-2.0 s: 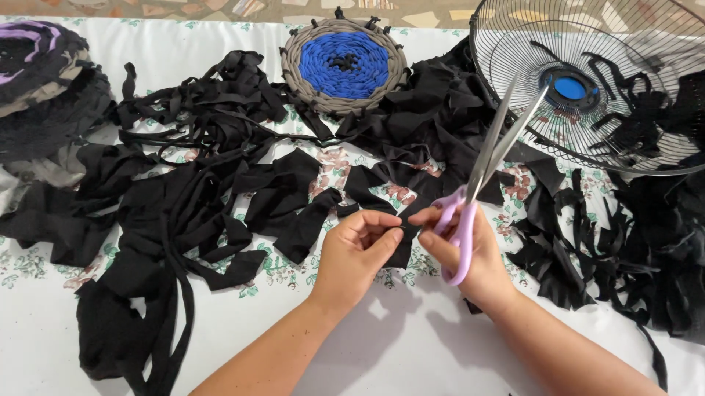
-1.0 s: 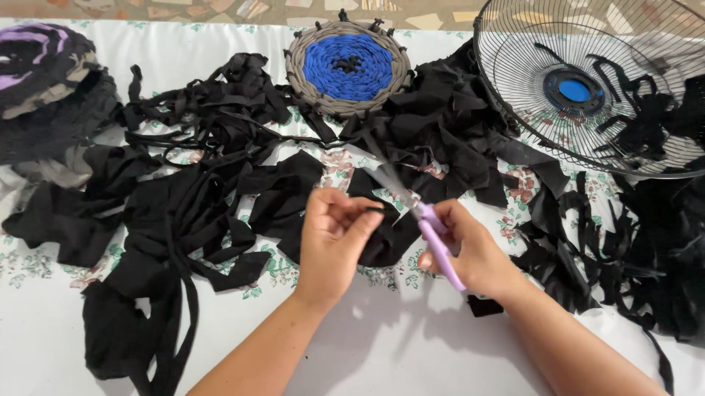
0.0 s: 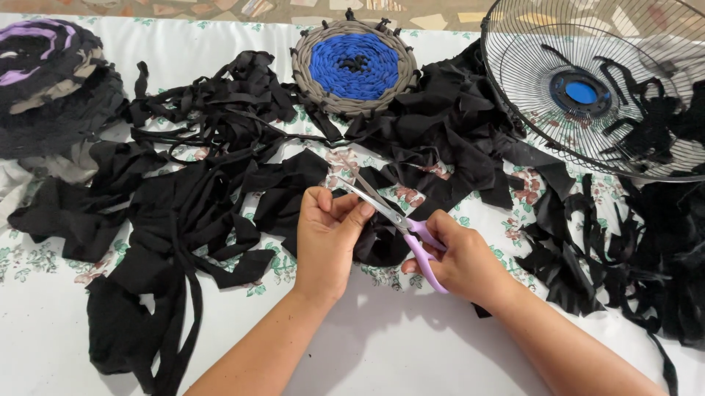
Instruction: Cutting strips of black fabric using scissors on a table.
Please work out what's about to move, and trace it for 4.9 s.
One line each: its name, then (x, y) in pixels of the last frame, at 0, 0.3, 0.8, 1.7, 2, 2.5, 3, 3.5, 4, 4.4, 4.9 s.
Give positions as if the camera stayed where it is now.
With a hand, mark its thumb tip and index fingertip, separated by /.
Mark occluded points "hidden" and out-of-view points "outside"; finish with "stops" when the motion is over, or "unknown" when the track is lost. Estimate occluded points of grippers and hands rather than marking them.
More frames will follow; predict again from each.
purple-handled scissors: (403, 224) (404, 227) (405, 224) (456, 185) stops
black fabric strip: (381, 240) (379, 241) (380, 237) (399, 255) (414, 244) (413, 237) (419, 242) (425, 245) (417, 254) (420, 256) (357, 253)
left hand: (366, 206)/(333, 205) (364, 205)/(331, 205) (364, 204)/(332, 204) (405, 236)/(370, 228) (409, 236)/(376, 231) (396, 234)/(381, 223) (402, 231)/(408, 232) (390, 226)/(392, 230) (410, 239)/(408, 241) (414, 244)/(415, 241) (301, 186)/(309, 178)
right hand: (402, 265)/(426, 244) (402, 272)/(430, 246) (404, 260)/(429, 250) (485, 201)/(500, 184) (425, 255)/(418, 244) (440, 246)/(442, 250) (428, 248)/(420, 239) (442, 229)/(424, 229) (429, 246)/(421, 238) (429, 246)/(420, 239) (514, 189)/(499, 191)

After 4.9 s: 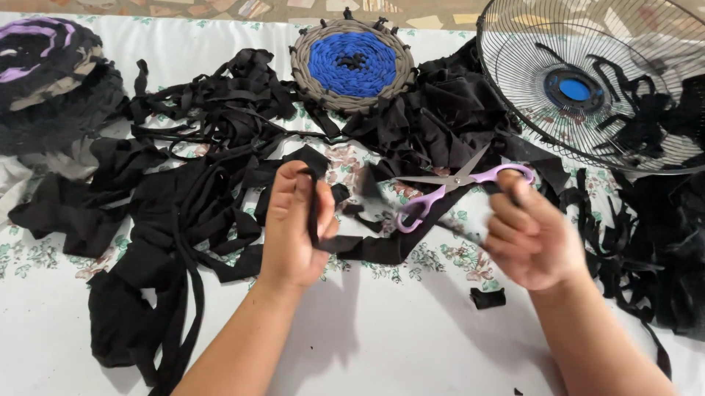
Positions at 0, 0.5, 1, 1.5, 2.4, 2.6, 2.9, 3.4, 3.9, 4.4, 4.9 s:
black fabric strip: (358, 246) (405, 246) (426, 240) (418, 248) (422, 253) (423, 253) (421, 252) (417, 252) (415, 252) (416, 248) (392, 231)
left hand: (302, 180)/(310, 172) (402, 229)/(402, 228) (416, 259)/(413, 257) (411, 237)/(413, 236) (411, 240)/(408, 230) (415, 243)/(414, 236) (411, 240)/(406, 231) (405, 226)/(410, 233) (405, 230)/(402, 225) (405, 235)/(402, 224) (353, 198)/(357, 194)
right hand: (510, 183)/(496, 185) (443, 221)/(417, 220) (436, 229)/(427, 221) (432, 232)/(422, 232) (433, 225)/(419, 233) (433, 225)/(422, 234) (431, 225)/(417, 233) (432, 226)/(412, 231) (429, 226)/(417, 236) (430, 231)/(427, 229) (421, 241)/(420, 240)

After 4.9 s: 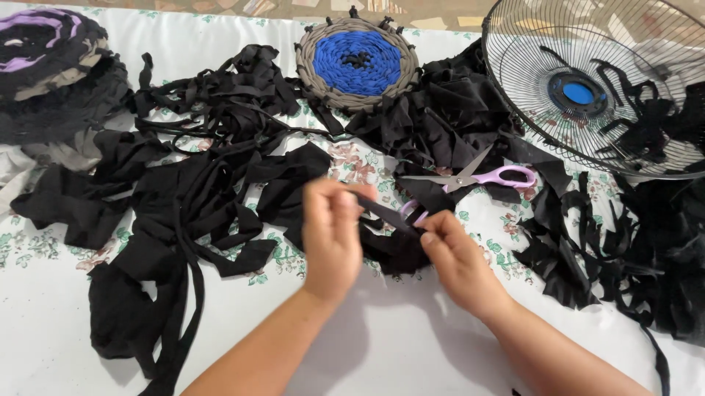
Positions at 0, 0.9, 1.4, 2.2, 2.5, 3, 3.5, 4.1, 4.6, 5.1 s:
black fabric strip: (397, 229) (424, 246) (414, 246) (410, 216) (406, 240) (407, 242) (425, 249) (433, 243) (419, 249) (421, 250)
left hand: (359, 194)/(363, 191) (358, 200)/(361, 193) (410, 243)/(415, 243) (230, 152)/(238, 156) (249, 152)/(258, 155) (335, 183)/(346, 186) (434, 266)/(424, 229) (417, 243)/(420, 242) (414, 239)/(422, 219) (416, 243)/(420, 222)
right hand: (425, 239)/(423, 239) (467, 237)/(448, 202) (454, 250)/(441, 207) (590, 168)/(575, 173) (566, 167)/(564, 167) (504, 197)/(499, 169) (449, 230)/(447, 224) (429, 252)/(430, 232) (434, 233)/(428, 225) (435, 231)/(423, 233)

